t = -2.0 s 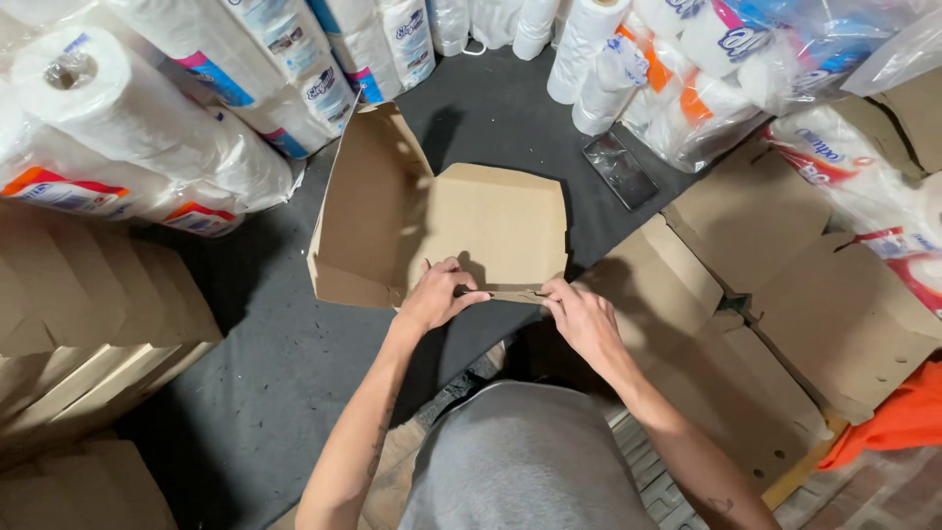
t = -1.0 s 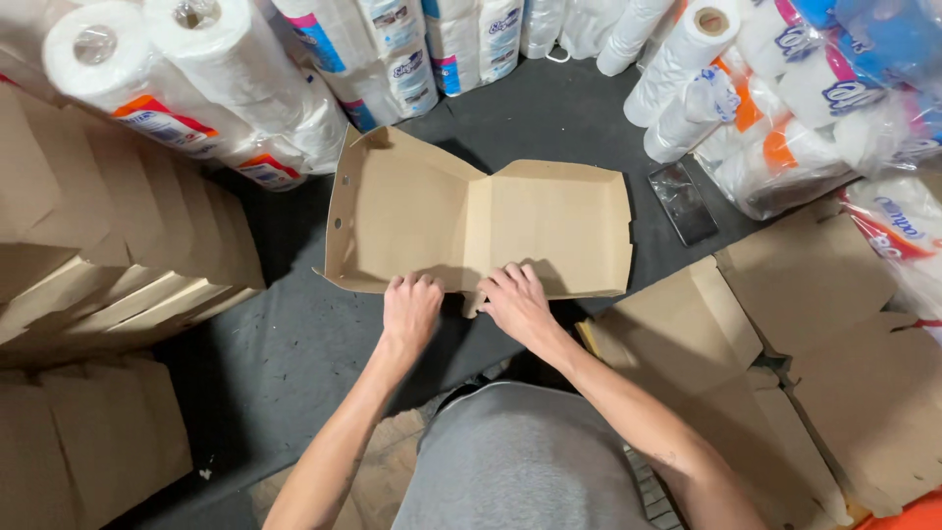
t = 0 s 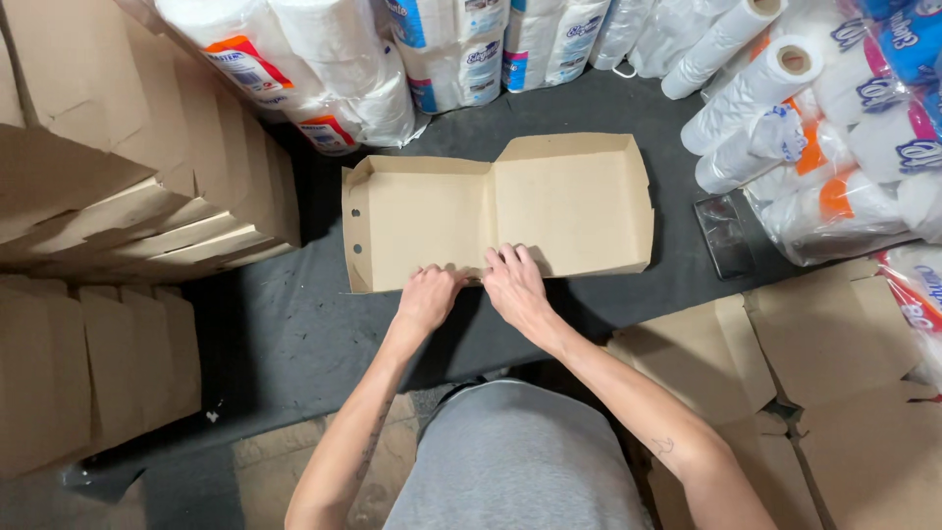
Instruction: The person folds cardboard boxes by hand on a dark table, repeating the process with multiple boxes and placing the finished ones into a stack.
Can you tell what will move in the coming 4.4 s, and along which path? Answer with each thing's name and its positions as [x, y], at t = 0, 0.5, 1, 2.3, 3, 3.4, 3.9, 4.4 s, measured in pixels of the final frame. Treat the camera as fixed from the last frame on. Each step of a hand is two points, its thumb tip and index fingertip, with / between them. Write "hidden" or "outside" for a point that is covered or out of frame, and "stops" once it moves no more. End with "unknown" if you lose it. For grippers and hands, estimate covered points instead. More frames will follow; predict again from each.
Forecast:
brown cardboard box: [495, 215] [497, 215] [483, 190] [476, 175] [473, 175] [472, 176] [470, 177] [467, 183]
left hand: [467, 281]/[470, 280] [382, 310]/[382, 296] [501, 368]/[516, 361] [427, 301]/[426, 295] [420, 309]/[419, 300] [424, 305]/[422, 303] [422, 313]/[421, 303] [424, 319]/[422, 310]
right hand: [483, 282]/[491, 278] [546, 265]/[558, 270] [564, 237]/[569, 199] [521, 301]/[529, 302] [555, 307]/[557, 300] [531, 301]/[541, 305] [534, 260]/[540, 250] [541, 210]/[543, 181]

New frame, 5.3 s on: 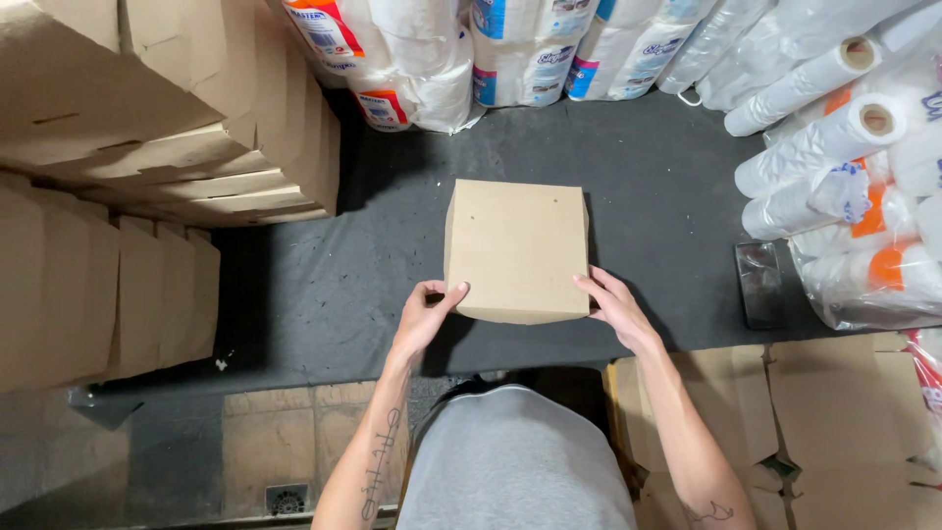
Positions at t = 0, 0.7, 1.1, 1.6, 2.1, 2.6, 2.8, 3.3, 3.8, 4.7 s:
brown cardboard box: [517, 250] [510, 254] outside outside hidden hidden hidden hidden hidden hidden
brown cardboard box: [714, 442] [714, 442] [714, 442] [714, 442] [714, 442] outside outside outside [669, 213] [596, 232]
left hand: [469, 285]/[449, 290] [432, 347]/[399, 303] outside outside [311, 189]/[315, 176] [579, 350]/[584, 337] [575, 344]/[577, 333] [577, 355]/[580, 347] [569, 371]/[576, 359] [520, 299]/[524, 294]
right hand: [571, 274]/[579, 267] [549, 325]/[558, 274] [536, 332]/[526, 315] [555, 379]/[561, 387] [639, 434]/[663, 433] [670, 454]/[677, 446] [701, 466]/[695, 463] outside [611, 346]/[601, 317] [587, 310]/[591, 303]

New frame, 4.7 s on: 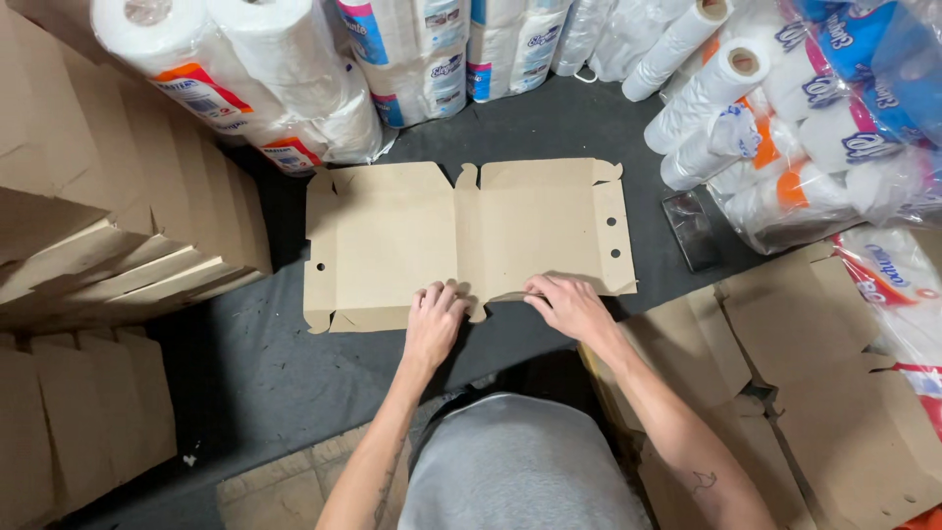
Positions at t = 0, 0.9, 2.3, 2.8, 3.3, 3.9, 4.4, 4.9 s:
brown cardboard box: [468, 243] [491, 233] [506, 233] [506, 238] [530, 217] [530, 206] [528, 212] [512, 214]
left hand: [463, 309]/[465, 303] [474, 339]/[463, 306] [399, 327]/[388, 319] [435, 310]/[448, 298] [518, 318]/[503, 297] [540, 302]/[522, 292] [449, 284]/[463, 274] [461, 269]/[453, 269]
right hand: [527, 302]/[530, 294] [534, 287]/[526, 291] [470, 323]/[469, 332] [570, 278]/[573, 283] [551, 377]/[558, 347] [579, 326]/[584, 330] [600, 339]/[611, 314] [504, 287]/[504, 291]

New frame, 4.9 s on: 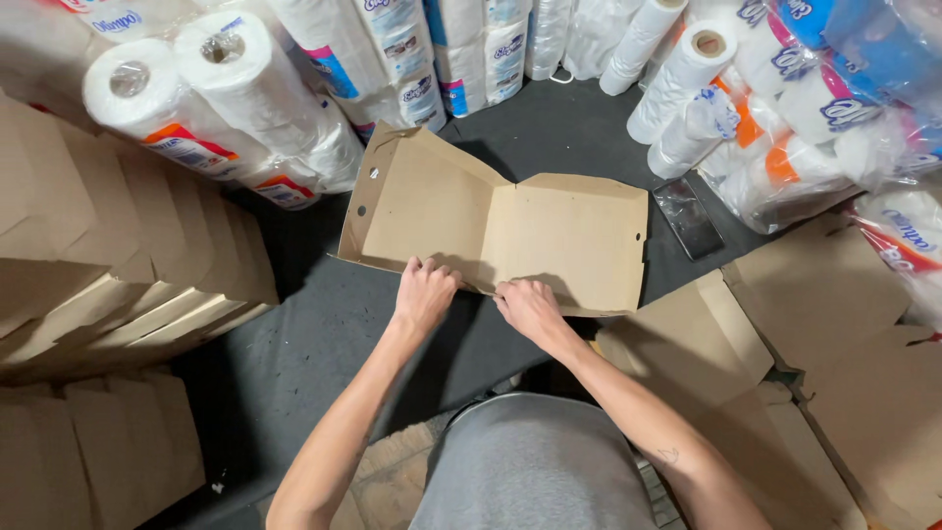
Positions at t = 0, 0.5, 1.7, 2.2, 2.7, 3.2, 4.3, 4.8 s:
brown cardboard box: [493, 228] [489, 227] [473, 236] [475, 229] [469, 241] [463, 219] [463, 208] [460, 204]
left hand: [458, 284]/[450, 286] [462, 285]/[455, 286] [399, 339]/[398, 337] [508, 402]/[504, 360] [398, 365]/[400, 353] [389, 350]/[387, 352] [416, 344]/[408, 333] [418, 341]/[414, 332]
right hand: [500, 298]/[501, 302] [496, 293]/[499, 297] [556, 282]/[570, 277] [524, 245]/[530, 228] [528, 312]/[515, 278] [527, 343]/[527, 338] [529, 321]/[533, 321] [509, 324]/[515, 325]

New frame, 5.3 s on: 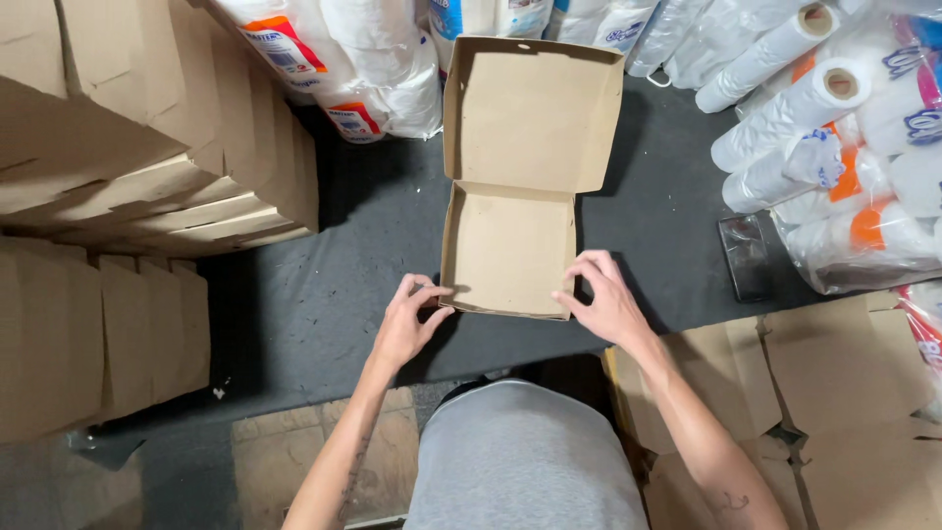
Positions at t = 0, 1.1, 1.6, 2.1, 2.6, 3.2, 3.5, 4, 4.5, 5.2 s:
brown cardboard box: [520, 184] [511, 259] [448, 282] [271, 321] [266, 299] stops
brown cardboard box: [718, 424] [718, 424] [718, 424] [718, 424] [718, 424] [718, 424] [858, 455] outside [819, 199] [578, 233]
left hand: [452, 313]/[449, 297] [458, 298]/[444, 293] [392, 348]/[364, 330] [277, 379]/[232, 416] [318, 342]/[253, 384] [523, 355]/[515, 344] [533, 360]/[527, 355] [534, 359]/[525, 359] [530, 357]/[521, 360] [514, 330]/[519, 329]
right hand: [559, 294]/[568, 280] [565, 290]/[583, 274] [495, 332]/[504, 282] [457, 372]/[443, 351] [505, 394]/[507, 392] [642, 422]/[665, 409] [691, 424]/[682, 420] [824, 526]/[825, 523] [593, 323]/[573, 305] [560, 347]/[559, 305]

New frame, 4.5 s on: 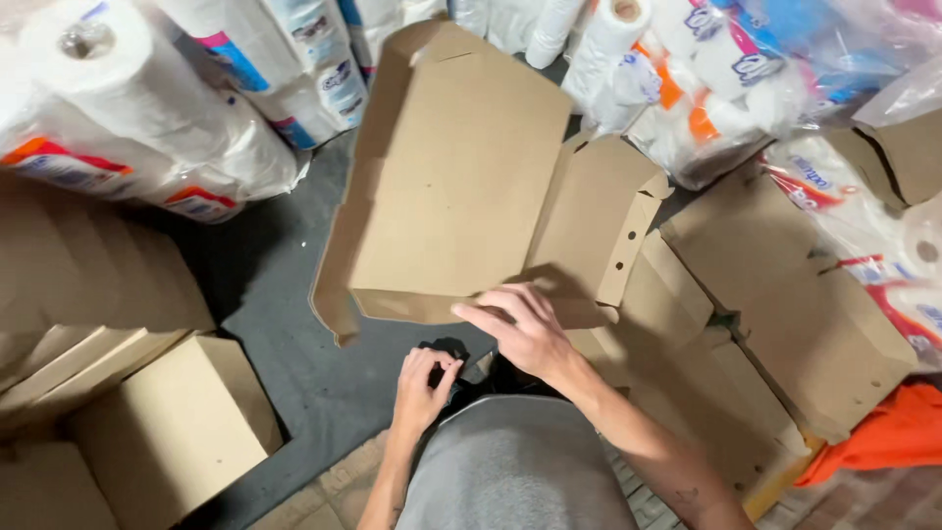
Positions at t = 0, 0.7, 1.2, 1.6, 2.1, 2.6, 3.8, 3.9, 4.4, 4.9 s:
brown cardboard box: [486, 191] [360, 275] [428, 260] [429, 261] [408, 248] [422, 236] [458, 229] [464, 225] [516, 205] [517, 198]
left hand: [459, 365]/[452, 371] [437, 345]/[441, 342] [450, 301]/[447, 296] [455, 308]/[446, 295] [375, 359]/[363, 343] [362, 336]/[352, 338] [453, 332]/[445, 301] [469, 327]/[454, 295] [500, 297]/[479, 280] [508, 283]/[489, 277]
right hand: [491, 314]/[463, 307] [485, 341]/[467, 304] [489, 288]/[488, 285] [486, 291]/[490, 294] [468, 311]/[450, 305] [411, 309]/[408, 307] [549, 239]/[550, 245] [541, 260]/[538, 264] [543, 351]/[542, 339] [554, 304]/[548, 290]

